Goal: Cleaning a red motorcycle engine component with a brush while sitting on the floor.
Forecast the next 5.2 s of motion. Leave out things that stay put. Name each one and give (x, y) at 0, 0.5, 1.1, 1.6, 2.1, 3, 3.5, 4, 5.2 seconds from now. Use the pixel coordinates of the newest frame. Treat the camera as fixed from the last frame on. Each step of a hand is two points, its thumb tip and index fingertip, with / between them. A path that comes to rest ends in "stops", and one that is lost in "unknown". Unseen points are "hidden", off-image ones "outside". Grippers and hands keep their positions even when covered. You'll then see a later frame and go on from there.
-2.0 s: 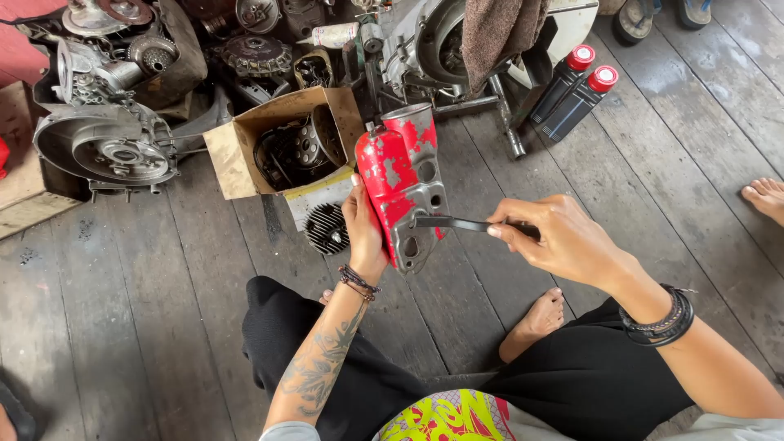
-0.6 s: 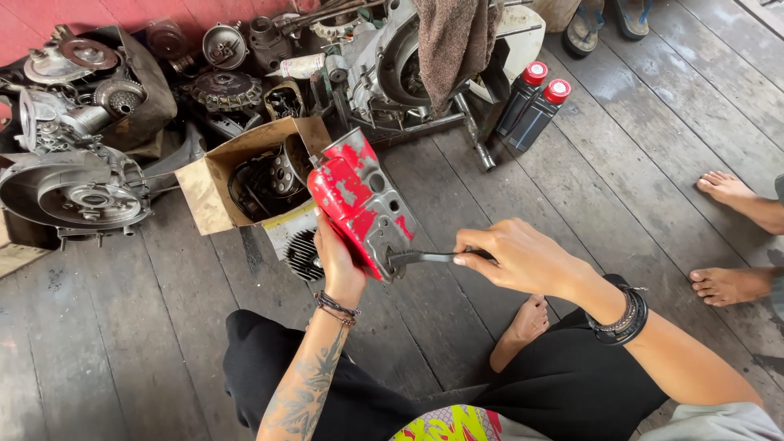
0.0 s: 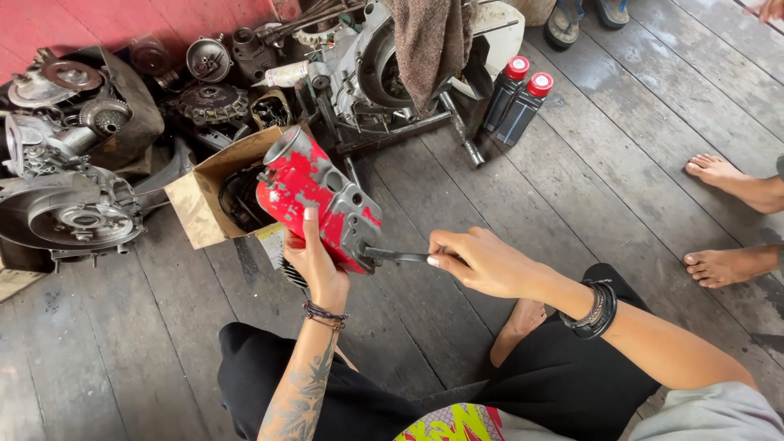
red chipped metal engine housing: (318, 200) (313, 198) (320, 201) (307, 203) (331, 207) (337, 207) (346, 212) (351, 230) (336, 226)
black cleaning brush: (414, 257) (412, 255) (413, 255) (410, 250) (413, 216) (416, 228) (417, 217) (429, 226) (403, 264)
left hand: (307, 206)/(310, 217) (295, 203)/(303, 217) (299, 206)/(308, 220) (274, 206)/(306, 196) (297, 208)/(326, 201) (323, 214)/(324, 223) (319, 218)/(330, 222) (313, 221)/(353, 219) (295, 239)/(335, 226)
right hand: (441, 254)/(436, 260) (438, 251)/(416, 239) (435, 262)/(427, 254) (440, 262)/(429, 253) (440, 227)/(431, 222) (442, 235)/(435, 235) (443, 229)/(435, 212) (450, 227)/(437, 223) (423, 260)/(422, 261)

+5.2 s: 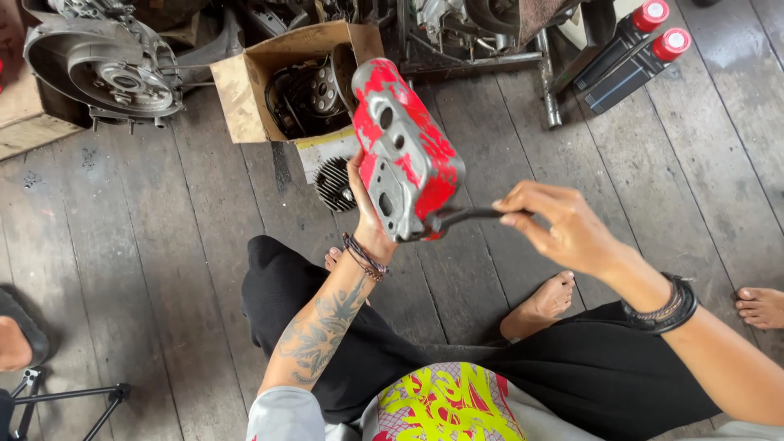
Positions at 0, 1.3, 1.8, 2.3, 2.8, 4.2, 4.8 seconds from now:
red chipped metal engine housing: (404, 147) (428, 161) (445, 175) (435, 171) (433, 169) (418, 156) (429, 167)
black cleaning brush: (478, 213) (514, 198) (542, 159) (543, 155) (537, 158) (517, 202) (517, 208)
left hand: (357, 150)/(401, 146) (388, 157)/(427, 157) (406, 150)/(449, 165) (398, 149)/(434, 159) (395, 143)/(432, 153) (382, 145)/(417, 151) (394, 145)/(426, 161)
right hand: (503, 214)/(502, 216) (533, 205)/(543, 198) (555, 161)/(562, 152) (558, 155)/(566, 148) (551, 160)/(559, 155) (534, 198)/(541, 198) (536, 202)/(538, 202)

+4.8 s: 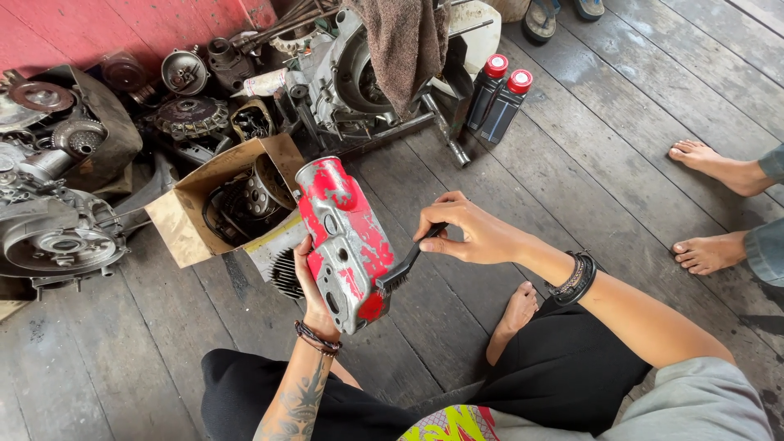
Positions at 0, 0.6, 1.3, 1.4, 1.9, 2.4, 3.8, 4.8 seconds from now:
red chipped metal engine housing: (344, 245) (356, 247) (363, 251) (361, 251) (361, 250) (357, 248) (348, 249) (343, 246)
black cleaning brush: (412, 256) (407, 247) (415, 223) (415, 224) (415, 223) (414, 225) (410, 238) (413, 246)
left hand: (307, 238)/(341, 240) (316, 235)/(353, 239) (321, 233)/(358, 245) (321, 234)/(358, 245) (321, 233)/(354, 242) (317, 234)/(355, 238) (310, 238)/(349, 239) (306, 237)/(339, 240)
right hand: (423, 247)/(426, 245) (415, 236)/(415, 233) (423, 215)/(426, 216) (422, 215)/(425, 216) (424, 215)/(427, 215) (423, 220)/(425, 217) (421, 232)/(425, 228) (426, 240)/(429, 241)

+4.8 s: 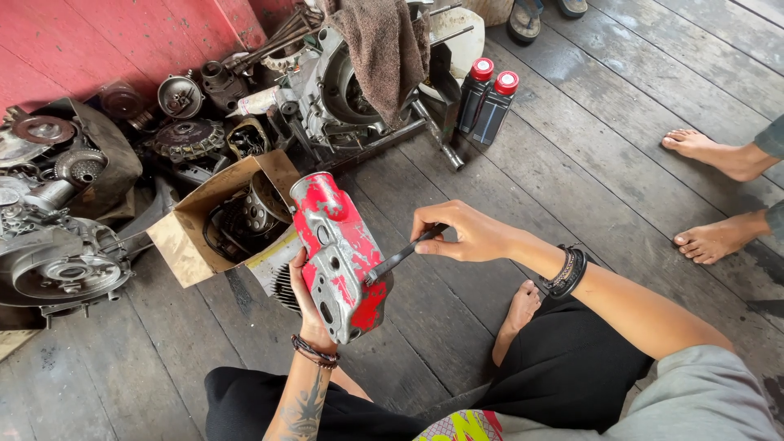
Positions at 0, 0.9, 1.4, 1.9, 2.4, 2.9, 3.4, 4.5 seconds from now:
red chipped metal engine housing: (339, 257) (330, 255) (359, 248) (353, 250) (352, 254) (342, 243) (349, 241) (357, 242)
black cleaning brush: (404, 252) (708, 51) (415, 226) (420, 211) (450, 145) (416, 230) (425, 224) (408, 220)
left hand: (302, 251)/(335, 252) (295, 253)/(322, 247) (316, 238)/(357, 241) (308, 240)/(350, 241) (306, 240)/(343, 242) (300, 236)/(346, 233) (307, 237)/(345, 236) (319, 235)/(318, 230)
right hand: (416, 246)/(420, 246) (698, 84)/(675, 57) (429, 223)/(427, 223) (431, 210)/(434, 209) (473, 162)/(465, 149) (440, 226)/(419, 226) (439, 219)/(427, 220) (422, 221)/(419, 220)

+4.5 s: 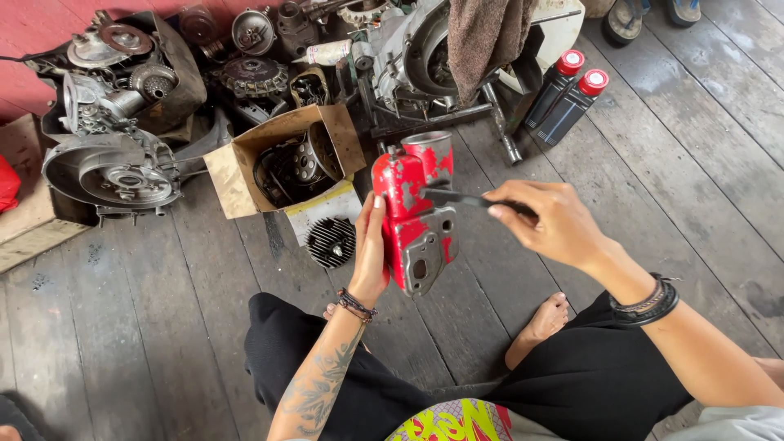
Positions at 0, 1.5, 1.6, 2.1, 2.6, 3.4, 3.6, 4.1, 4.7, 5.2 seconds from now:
red chipped metal engine housing: (415, 212) (418, 187) (412, 184) (392, 192) (389, 196) (409, 206) (404, 206) (403, 209) (424, 197) (431, 202)
black cleaning brush: (478, 202) (502, 185) (505, 190) (496, 193) (495, 190) (466, 198) (453, 219) (469, 203) (483, 182) (450, 183)
left hand: (383, 194)/(376, 190) (423, 218)/(389, 222) (419, 218)/(384, 221) (421, 221)/(391, 225) (425, 218)/(404, 227) (388, 194)/(404, 204) (379, 192)/(395, 206) (374, 194)/(391, 203) (392, 194)/(409, 193) (407, 204)/(417, 200)
right hand: (493, 206)/(489, 204) (522, 198)/(521, 182) (529, 202)/(528, 190) (523, 200)/(514, 202) (521, 199)/(516, 201) (503, 211)/(487, 198) (480, 229)/(468, 224) (497, 209)/(487, 204) (468, 202)/(462, 197) (480, 188)/(458, 182)

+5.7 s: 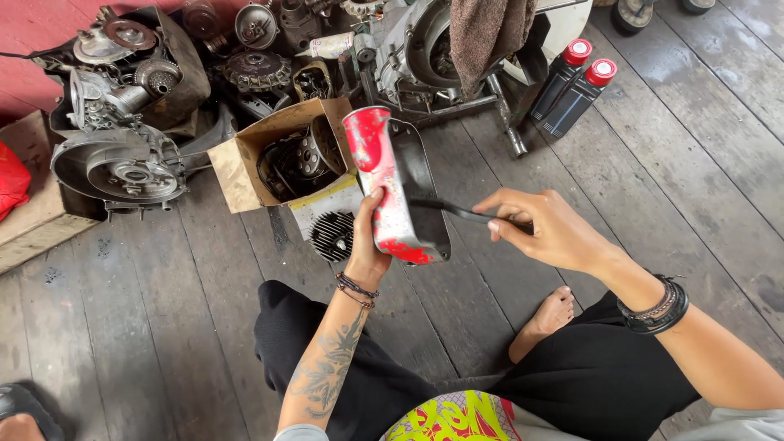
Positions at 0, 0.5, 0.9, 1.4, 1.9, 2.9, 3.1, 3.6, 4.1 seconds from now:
red chipped metal engine housing: (396, 187) (411, 196) (421, 204) (393, 192) (416, 203) (385, 201) (390, 207) (396, 210) (412, 221)
black cleaning brush: (470, 214) (476, 222) (487, 190) (459, 252) (483, 192) (458, 219) (456, 230) (458, 221) (478, 190)
left hand: (374, 190)/(393, 189) (417, 198)/(393, 178) (424, 211)/(403, 182) (394, 197)/(373, 174) (416, 209)/(399, 181) (373, 223)/(365, 189) (376, 220)/(374, 189) (376, 213)/(381, 196) (387, 215)/(394, 205)
right hand: (498, 223)/(478, 212) (492, 228)/(483, 226) (504, 197)/(491, 189) (478, 253)/(471, 257) (496, 198)/(488, 199) (484, 224)/(475, 227) (480, 234)/(477, 238) (486, 227)/(483, 233) (506, 199)/(499, 202)

